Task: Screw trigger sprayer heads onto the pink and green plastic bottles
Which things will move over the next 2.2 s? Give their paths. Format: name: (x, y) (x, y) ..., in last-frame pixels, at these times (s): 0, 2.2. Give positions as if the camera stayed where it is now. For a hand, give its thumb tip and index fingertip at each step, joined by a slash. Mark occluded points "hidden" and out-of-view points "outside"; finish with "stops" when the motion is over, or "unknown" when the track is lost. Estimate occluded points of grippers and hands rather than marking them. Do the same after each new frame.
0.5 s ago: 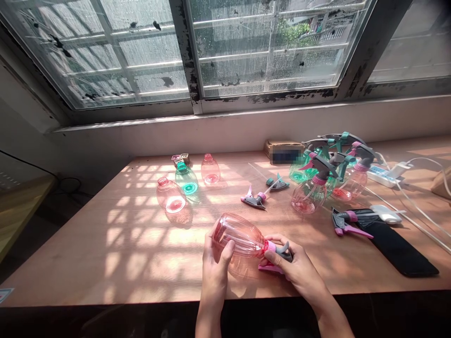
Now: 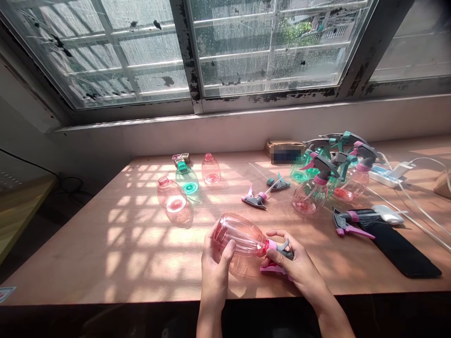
pink spray bottle with trigger head: (243, 237) (299, 218)
left hand: (230, 238)/(222, 224) (247, 246)/(253, 240)
right hand: (266, 246)/(267, 237) (293, 224)/(304, 203)

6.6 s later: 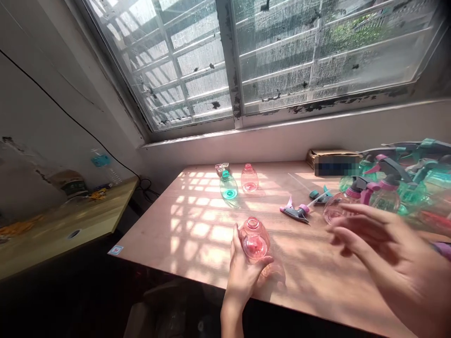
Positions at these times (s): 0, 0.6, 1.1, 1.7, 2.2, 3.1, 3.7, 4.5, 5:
pink plastic bottle: (254, 239) (257, 238) (260, 233) (259, 230) (262, 232) (286, 255) (279, 243) (287, 246) (288, 245)
pink and gray trigger sprayer head: (296, 212) (293, 235) (330, 248) (364, 265) (363, 267) (353, 271) (340, 258) (355, 264) (357, 266)
left hand: (268, 253)/(241, 224) (264, 248)/(244, 226) (260, 239)/(246, 224) (254, 229)/(239, 219) (252, 228)/(231, 218) (269, 242)/(264, 229) (265, 240)/(250, 221) (291, 264)/(265, 225) (287, 260)/(268, 228)

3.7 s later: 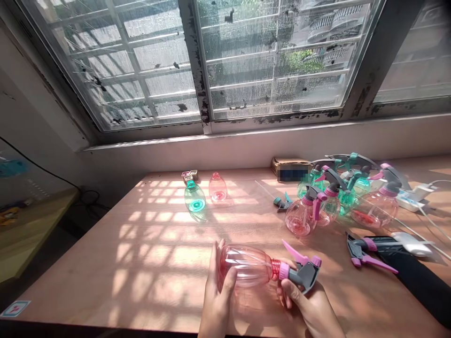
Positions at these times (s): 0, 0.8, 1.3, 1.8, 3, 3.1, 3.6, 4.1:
pink and gray trigger sprayer head: (303, 274) (316, 280) (318, 282) hidden (314, 279) stops
left hand: (232, 266)/(218, 242) (259, 289)/(233, 244) (255, 286)/(237, 247) (255, 286)/(235, 247) (252, 283)/(241, 247) (254, 281)/(242, 248) (255, 284)/(238, 246) (257, 289)/(239, 247)
right hand: (277, 280)/(282, 292) (285, 275)/(285, 275) (287, 274)/(287, 271) unknown

